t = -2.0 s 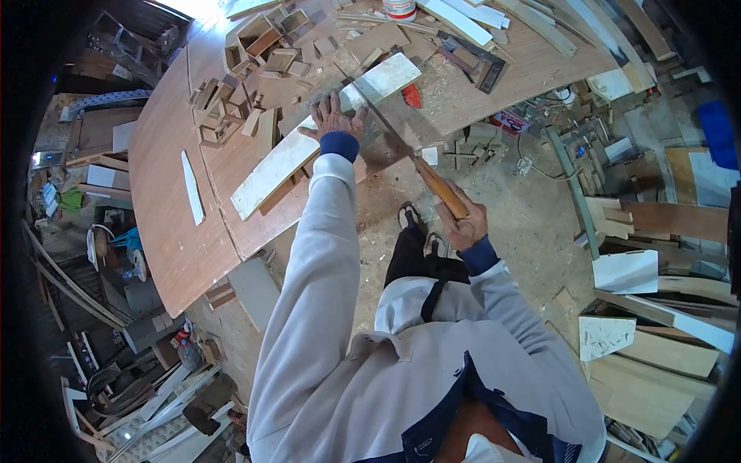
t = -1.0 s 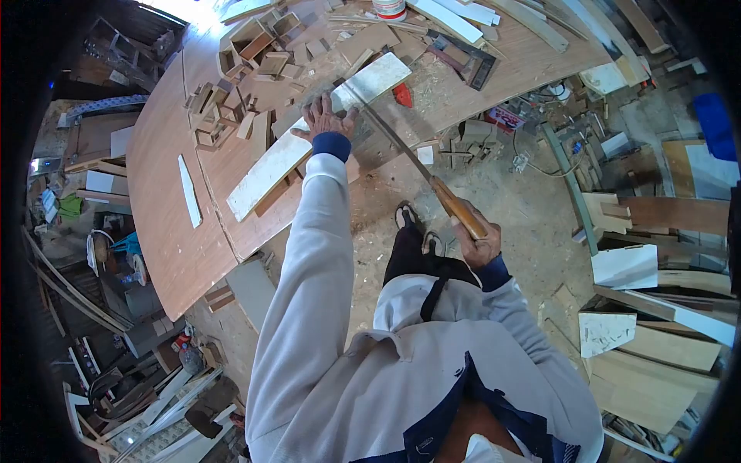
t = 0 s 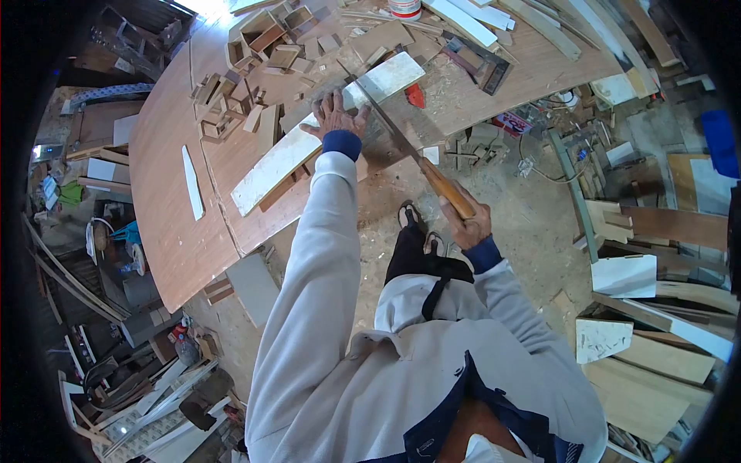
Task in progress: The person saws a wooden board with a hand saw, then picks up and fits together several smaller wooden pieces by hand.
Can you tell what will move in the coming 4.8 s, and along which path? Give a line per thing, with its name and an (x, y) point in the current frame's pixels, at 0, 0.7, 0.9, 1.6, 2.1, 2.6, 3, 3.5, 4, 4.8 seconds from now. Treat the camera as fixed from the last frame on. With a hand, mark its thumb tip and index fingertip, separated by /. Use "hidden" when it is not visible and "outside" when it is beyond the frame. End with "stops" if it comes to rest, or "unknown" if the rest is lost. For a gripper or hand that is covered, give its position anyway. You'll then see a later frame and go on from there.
hand saw with wooden handle: (415, 155) (413, 154) (405, 141) (412, 156) (406, 148) (409, 156) (414, 158) (420, 170) (419, 161) (402, 149)
right hand: (441, 200)/(447, 178) (439, 201)/(446, 178) (431, 191)/(438, 166) (437, 207)/(445, 184) (431, 201)/(440, 177) (434, 205)/(441, 181) (439, 207)/(446, 185) (442, 219)/(452, 194) (447, 215)/(454, 192) (438, 207)/(445, 180)

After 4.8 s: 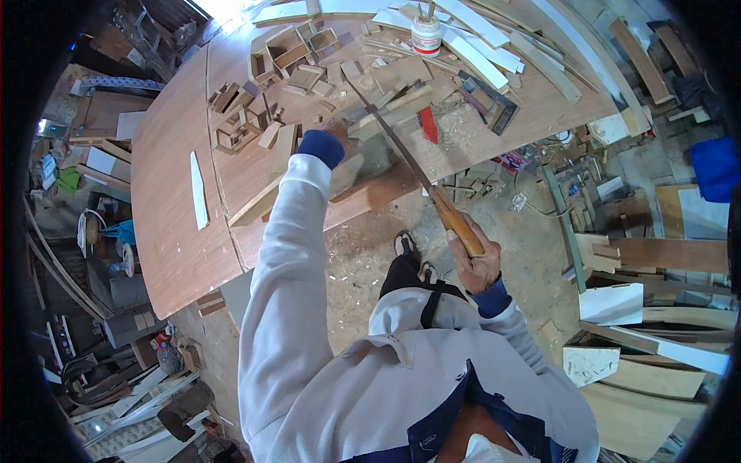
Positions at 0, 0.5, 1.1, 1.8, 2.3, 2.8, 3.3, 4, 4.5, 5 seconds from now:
hand saw with wooden handle: (425, 183) (404, 155) (408, 150) (413, 156) (422, 167) (423, 178) (423, 176) (422, 158) (420, 169) (414, 160)
left hand: (356, 144)/(346, 125) (359, 141)/(345, 105) (379, 146)/(361, 113) (369, 119)/(363, 115) stops
right hand: (453, 238)/(461, 213) (431, 201)/(439, 178) (432, 195)/(440, 175) (436, 202)/(444, 181) (443, 216)/(453, 193) (446, 230)/(456, 206) (445, 228)/(456, 205) (442, 206)/(451, 184) (441, 217)/(451, 195) (435, 207)/(444, 187)

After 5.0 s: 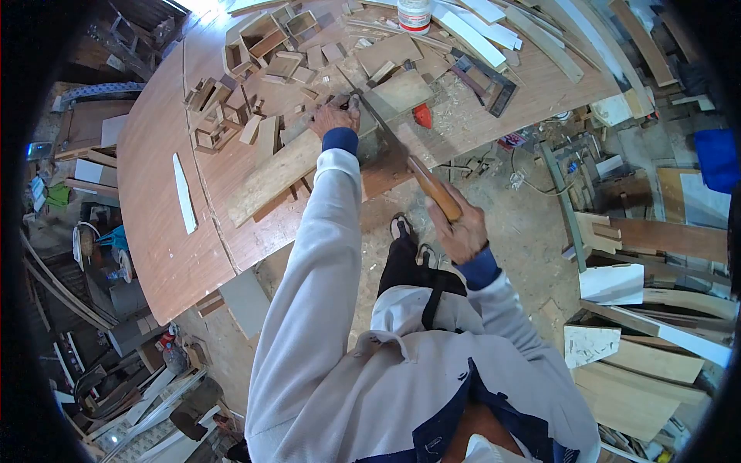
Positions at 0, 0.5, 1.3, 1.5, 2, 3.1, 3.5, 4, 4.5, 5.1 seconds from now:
hand saw with wooden handle: (405, 153) (403, 153) (415, 179) (414, 177) (392, 149) (394, 147) (393, 148) (414, 178) (411, 173) (404, 162)
left hand: (357, 100)/(345, 99) (355, 100)/(345, 96) (369, 129)/(351, 104) (368, 127)/(346, 103) unknown
right hand: (431, 204)/(440, 181) (425, 206)/(435, 180) (440, 231)/(450, 201) (439, 232)/(447, 203) (421, 204)/(428, 174) (417, 202)/(426, 172) (424, 211)/(429, 177) (444, 240)/(454, 210) (441, 232)/(451, 201) (435, 221)/(441, 194)

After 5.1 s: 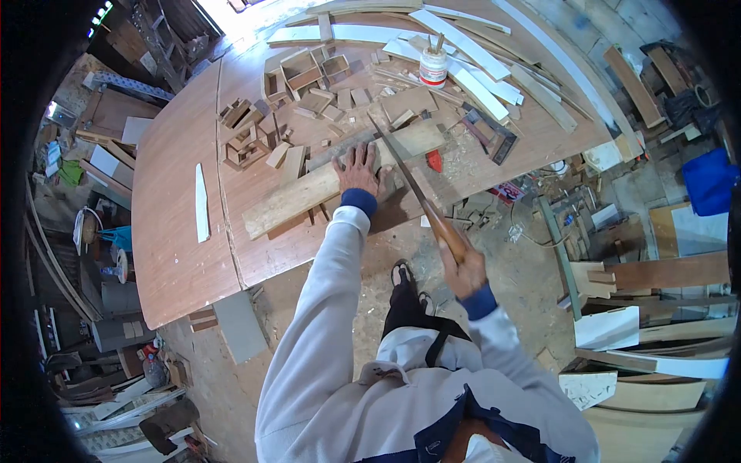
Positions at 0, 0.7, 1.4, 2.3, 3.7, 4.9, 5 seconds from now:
hand saw with wooden handle: (419, 193) (413, 186) (415, 190) (423, 208) (430, 212) (412, 186) (423, 205)
right hand: (443, 247)/(449, 224) (434, 239)/(444, 214) (436, 247)/(443, 224) (439, 264)/(451, 237) (453, 269)/(462, 240) (431, 236)/(440, 208) (444, 261)/(454, 231)

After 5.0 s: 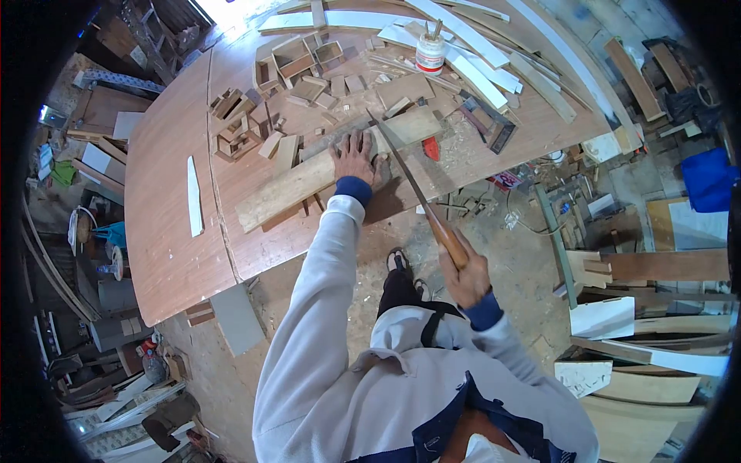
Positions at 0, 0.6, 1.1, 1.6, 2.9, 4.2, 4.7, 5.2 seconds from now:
hand saw with wooden handle: (420, 197) (422, 197) (423, 199) (425, 204) (409, 178) (409, 177) (405, 171) (431, 220)
right hand: (442, 254)/(453, 223) (446, 256)/(455, 231) (449, 260)/(456, 234) (443, 263)/(454, 234) (428, 229)/(438, 205) (427, 227)/(437, 204) (425, 223)/(436, 199) (452, 280)/(461, 258)

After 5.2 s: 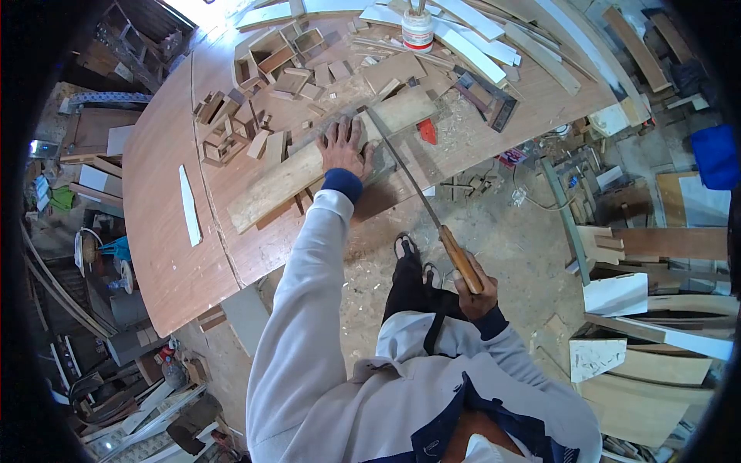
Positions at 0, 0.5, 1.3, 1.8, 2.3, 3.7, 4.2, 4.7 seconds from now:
hand saw with wooden handle: (431, 212) (413, 180) (423, 192) (428, 205) (426, 204) (434, 211) (409, 175) (406, 183)
right hand: (457, 275)/(466, 251) (436, 235)/(444, 209) (449, 251)/(458, 222) (453, 266)/(463, 239) (452, 261)/(460, 233) (458, 270)/(467, 244) (433, 229)/(440, 204) (438, 238)/(444, 209)

